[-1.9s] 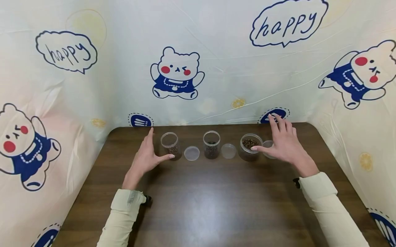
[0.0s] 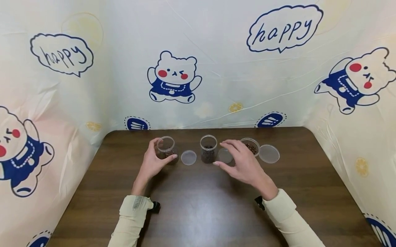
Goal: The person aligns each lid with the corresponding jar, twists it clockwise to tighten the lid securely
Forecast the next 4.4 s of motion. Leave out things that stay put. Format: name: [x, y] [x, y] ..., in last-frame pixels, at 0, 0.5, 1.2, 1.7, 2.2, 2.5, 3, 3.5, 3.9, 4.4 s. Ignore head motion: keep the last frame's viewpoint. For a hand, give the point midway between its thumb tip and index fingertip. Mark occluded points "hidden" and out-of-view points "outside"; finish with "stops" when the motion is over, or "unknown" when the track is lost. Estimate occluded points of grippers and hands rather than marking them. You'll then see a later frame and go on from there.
right hand: [212, 155] [197, 162] [183, 166] [175, 166] [173, 164] [172, 162] [178, 161] [179, 163] [180, 163] [182, 166]

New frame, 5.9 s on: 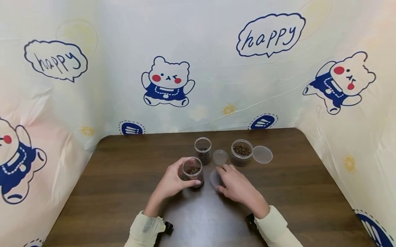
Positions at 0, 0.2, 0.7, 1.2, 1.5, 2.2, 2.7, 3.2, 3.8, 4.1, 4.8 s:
clear plastic jar of coffee beans: [194, 174] [197, 175] [202, 181] stops
round translucent plastic lid: [216, 178] [219, 182] [223, 185] [224, 185] [225, 185] [222, 183] [225, 184] [224, 182] [217, 173] [210, 173] [203, 175]
left hand: [192, 172] [196, 174] [201, 180] stops
right hand: [211, 178] [214, 180] [217, 185] [218, 184] [221, 188] [218, 183] [219, 187] [217, 183] [207, 175] [201, 175] [195, 175]

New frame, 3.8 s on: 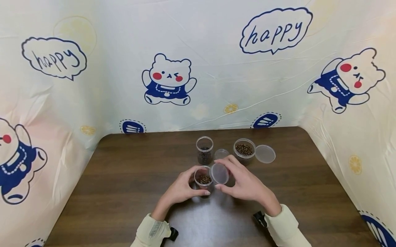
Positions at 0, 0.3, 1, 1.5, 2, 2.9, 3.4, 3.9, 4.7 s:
round translucent plastic lid: [220, 174] [212, 174] [205, 175] stops
right hand: [209, 176] [203, 175] [196, 176] stops

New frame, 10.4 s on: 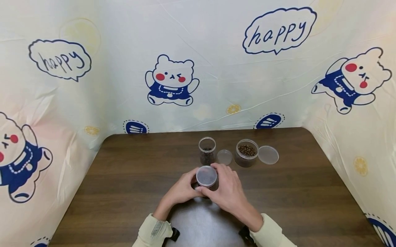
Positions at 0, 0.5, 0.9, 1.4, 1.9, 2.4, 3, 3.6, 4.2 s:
right hand: [199, 177] [198, 177] [196, 177] [197, 177] [198, 177] [197, 177] [198, 177] [198, 180] [204, 185]

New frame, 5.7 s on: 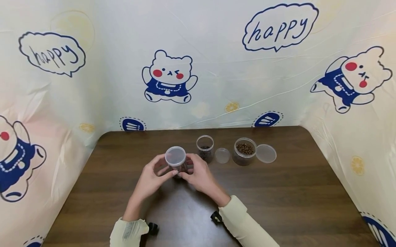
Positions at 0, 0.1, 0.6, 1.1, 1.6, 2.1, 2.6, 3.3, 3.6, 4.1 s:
clear plastic jar of coffee beans: [177, 163] [174, 161] [166, 152] [162, 151] stops
round translucent plastic lid: [175, 156] [173, 153] [164, 145] [160, 143] stops
left hand: [168, 164] [165, 162] [158, 154] [154, 151] [153, 151] [153, 152] [153, 152] [143, 143] [151, 140] [177, 145]
right hand: [175, 166] [172, 164] [164, 154] [160, 152] [159, 152] [159, 153] [160, 154] [165, 158] [175, 161] [199, 161]

